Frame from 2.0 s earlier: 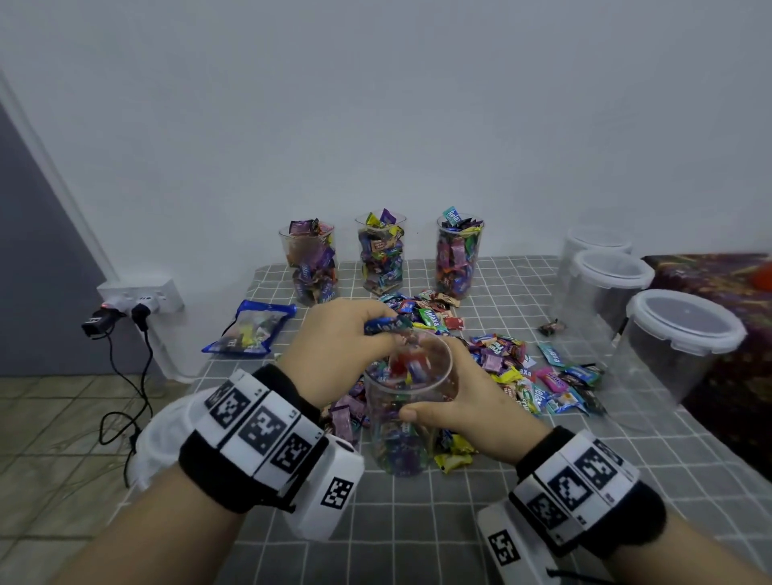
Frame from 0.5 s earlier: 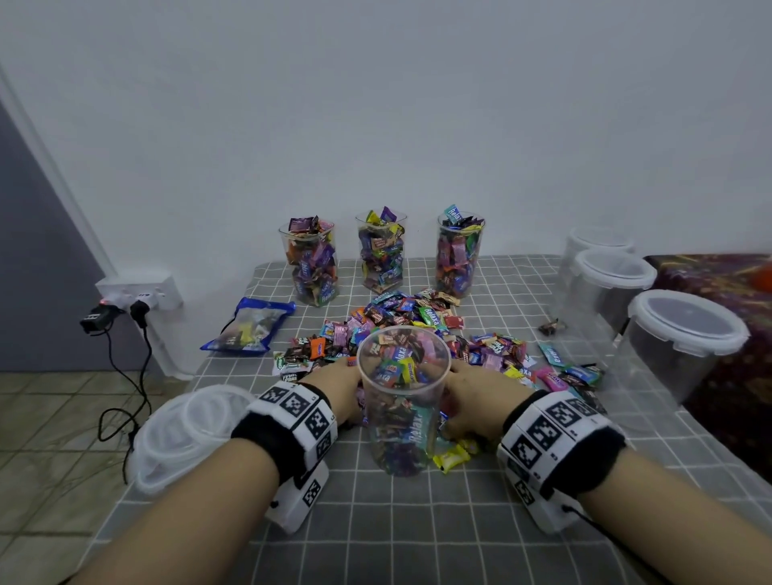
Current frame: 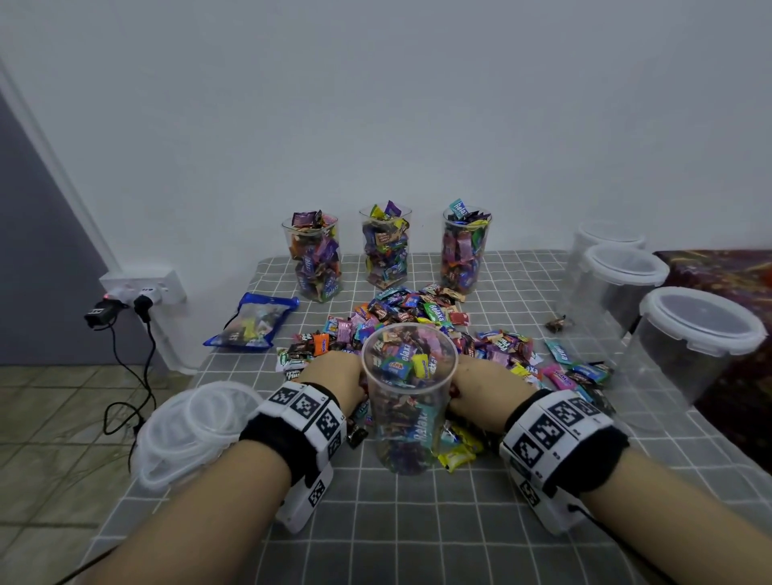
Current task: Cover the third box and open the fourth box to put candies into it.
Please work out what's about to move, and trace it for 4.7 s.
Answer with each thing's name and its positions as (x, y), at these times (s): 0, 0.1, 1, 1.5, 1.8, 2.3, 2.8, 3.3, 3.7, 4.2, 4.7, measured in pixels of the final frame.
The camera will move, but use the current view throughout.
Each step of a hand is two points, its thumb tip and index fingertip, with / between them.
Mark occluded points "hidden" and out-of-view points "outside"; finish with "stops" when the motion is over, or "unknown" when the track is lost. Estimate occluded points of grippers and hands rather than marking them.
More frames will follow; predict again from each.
handful of wrapped candies: hidden hidden (469, 315) (414, 340) (416, 426) stops
handful of wrapped candies: hidden hidden hidden hidden hidden hidden (336, 342) (392, 317) (410, 333) hidden hidden
left hand: (359, 379)/(360, 380) (357, 379)/(358, 381) (358, 352)/(358, 359) (365, 353)/(364, 359) (366, 353)/(364, 360) (371, 358)/(367, 358) (342, 343)/(347, 341) (398, 322)/(412, 319) (415, 326)/(420, 301) (334, 308)/(333, 292) (338, 354)/(315, 338)
right hand: (442, 390)/(428, 372) (445, 387)/(431, 373) (452, 320)/(449, 297) (401, 352)/(391, 324) (400, 352)/(390, 325) (399, 406)/(415, 313) (401, 402)/(419, 328) (398, 400)/(418, 322) (401, 403)/(416, 321) (433, 418)/(425, 346) (476, 368)/(499, 321)

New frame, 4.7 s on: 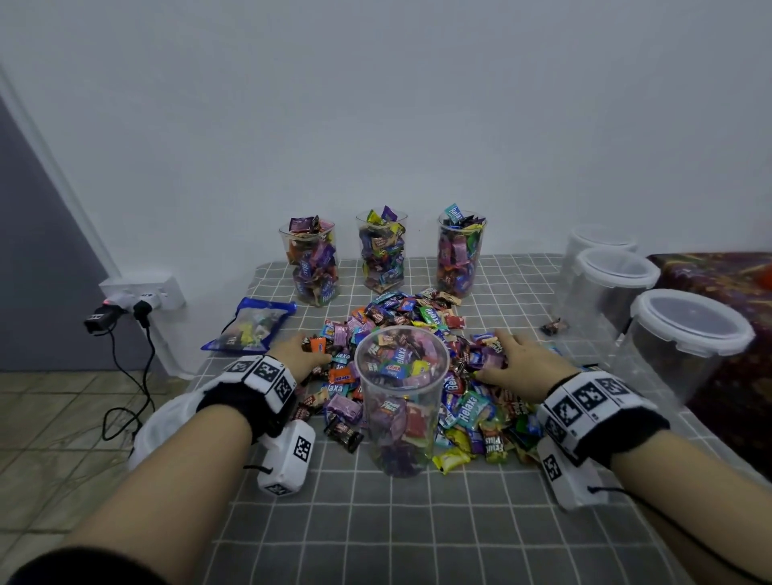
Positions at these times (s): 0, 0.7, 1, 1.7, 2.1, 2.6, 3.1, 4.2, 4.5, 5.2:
handful of wrapped candies: hidden hidden hidden (468, 359) (477, 343) (430, 304) (412, 347) hidden hidden hidden
handful of wrapped candies: hidden hidden hidden (338, 357) (348, 353) (345, 351) (345, 352) (358, 282) (407, 312) hidden
left hand: (335, 358)/(312, 342) (369, 386)/(351, 356) (339, 384)/(342, 369) (340, 354)/(335, 354) (347, 347)/(344, 349) (346, 345)/(340, 347) (348, 345)/(343, 346) (365, 283)/(370, 285) (408, 314)/(412, 315) (384, 302)/(397, 290)
right hand: (471, 371)/(494, 325) (454, 403)/(458, 348) (460, 390)/(455, 358) (478, 365)/(477, 372) (476, 340)/(480, 352) (420, 300)/(422, 308) (394, 346)/(388, 338) (394, 389)/(407, 323) (390, 391)/(411, 324) (397, 389)/(408, 324)

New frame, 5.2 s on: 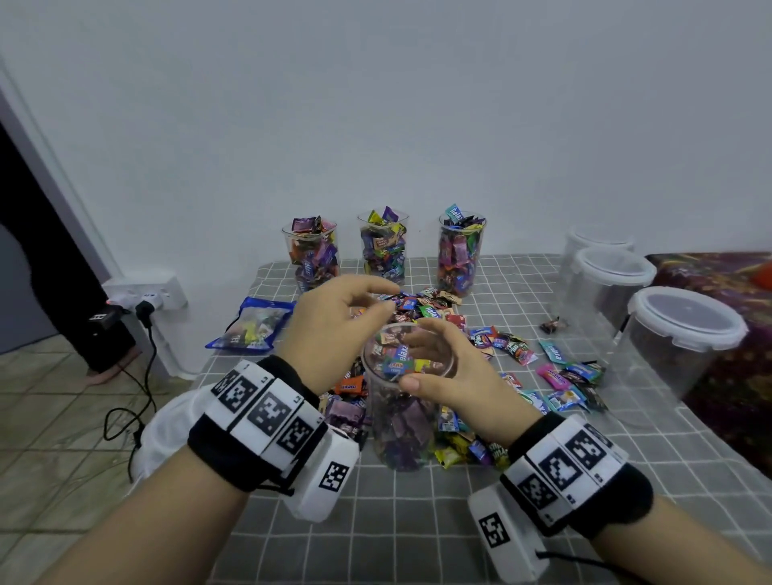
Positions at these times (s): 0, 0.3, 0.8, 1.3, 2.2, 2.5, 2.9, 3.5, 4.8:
handful of wrapped candies: hidden hidden hidden hidden (477, 375) (482, 373) (487, 346) (419, 319) hidden
handful of wrapped candies: hidden hidden hidden hidden hidden (349, 366) (351, 365) (353, 364) (346, 348)
left hand: (387, 299)/(401, 286) (344, 332)/(347, 318) (365, 387)/(330, 348) (360, 419)/(356, 376) (340, 375)/(342, 377) (346, 365)/(346, 368) (350, 362)/(351, 366) (353, 360)/(355, 365) (352, 347)/(359, 338)
right hand: (401, 382)/(411, 320) (416, 340)/(411, 327) (483, 446)/(479, 363) (471, 453)/(457, 370) (482, 380)/(480, 386) (482, 376)/(485, 375) (483, 349)/(490, 353) (410, 322)/(412, 321) (397, 400)/(413, 317)

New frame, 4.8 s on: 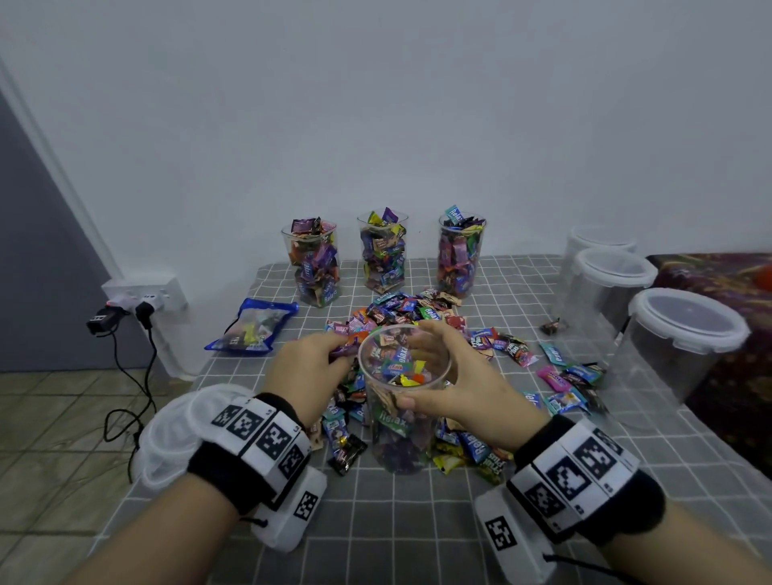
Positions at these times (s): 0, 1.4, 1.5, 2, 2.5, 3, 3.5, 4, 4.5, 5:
handful of wrapped candies: hidden hidden hidden hidden hidden (454, 407) (468, 378) (476, 315) (404, 334) (399, 373)
handful of wrapped candies: hidden hidden hidden hidden hidden (358, 387) (355, 376) stops
left hand: (351, 349)/(358, 340) (352, 359)/(349, 317) (356, 394)/(348, 333) (354, 449)/(362, 371) (351, 411)/(362, 391) (360, 385)/(357, 383) (359, 370)/(357, 372) (360, 367)/(359, 368) stops
right hand: (395, 402)/(412, 319) (437, 415)/(435, 330) (454, 428)/(445, 339) (452, 462)/(446, 365) (451, 444)/(433, 392) (463, 397)/(456, 400) (479, 381)/(479, 391) (480, 316)/(476, 330) (404, 336)/(407, 341) (411, 328)/(403, 308)

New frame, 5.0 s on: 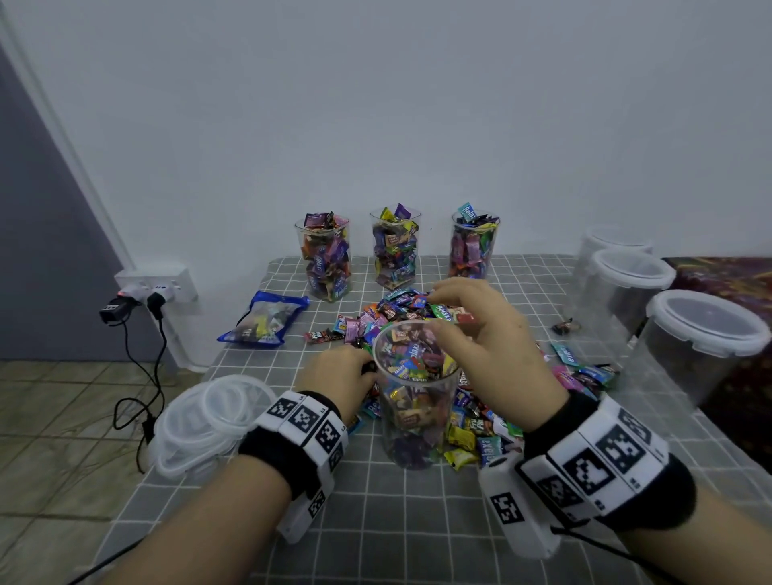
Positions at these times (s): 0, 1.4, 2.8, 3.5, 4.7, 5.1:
handful of wrapped candies: (369, 367) (431, 333) hidden hidden hidden hidden
handful of wrapped candies: hidden hidden hidden hidden (497, 381) (500, 308)
left hand: (376, 360)/(369, 365) (441, 342)/(452, 326) (364, 358)/(367, 332) (345, 455)/(372, 377) (355, 382)/(356, 385) (353, 373)/(355, 376)
right hand: (429, 323)/(421, 303) (404, 386)/(417, 313) (472, 414)/(468, 328) (507, 469)/(483, 366) (499, 388)/(490, 393) (496, 317)/(490, 321)

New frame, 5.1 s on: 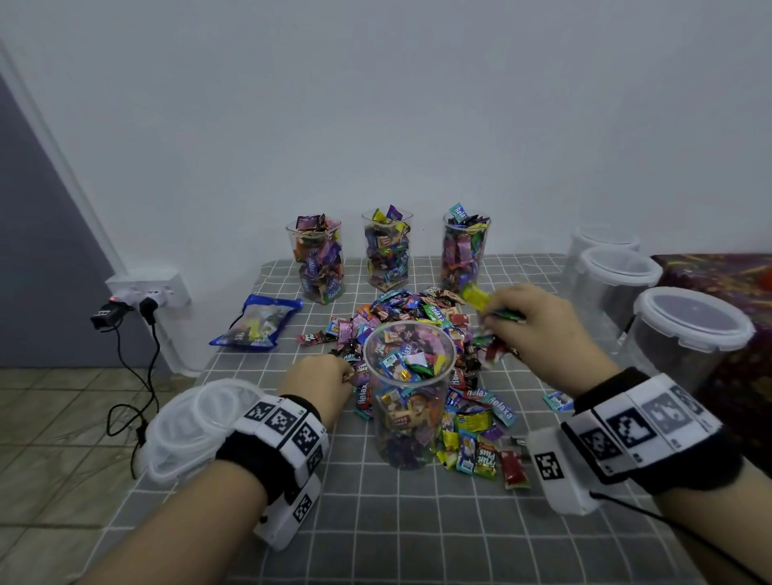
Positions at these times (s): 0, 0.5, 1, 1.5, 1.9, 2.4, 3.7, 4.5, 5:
handful of wrapped candies: (489, 308) (429, 304) (410, 354) (412, 363) (412, 363) (412, 363) hidden hidden hidden
handful of wrapped candies: (350, 374) (354, 375) (357, 375) (348, 366) (336, 324) (407, 326) (408, 359) stops
left hand: (346, 375)/(348, 378) (350, 374)/(352, 376) (353, 375)/(351, 381) (349, 365)/(348, 369) (343, 315)/(346, 312) (420, 322)/(423, 304) (339, 403)/(340, 370) (366, 396)/(361, 398) (363, 383)/(359, 390)
right hand: (486, 316)/(480, 320) (424, 316)/(416, 315) (406, 337)/(397, 335) (387, 375)/(422, 285) (395, 402)/(413, 329) (397, 398)/(414, 329) (489, 478)/(468, 383) (463, 431)/(447, 412) (470, 410)/(466, 420)

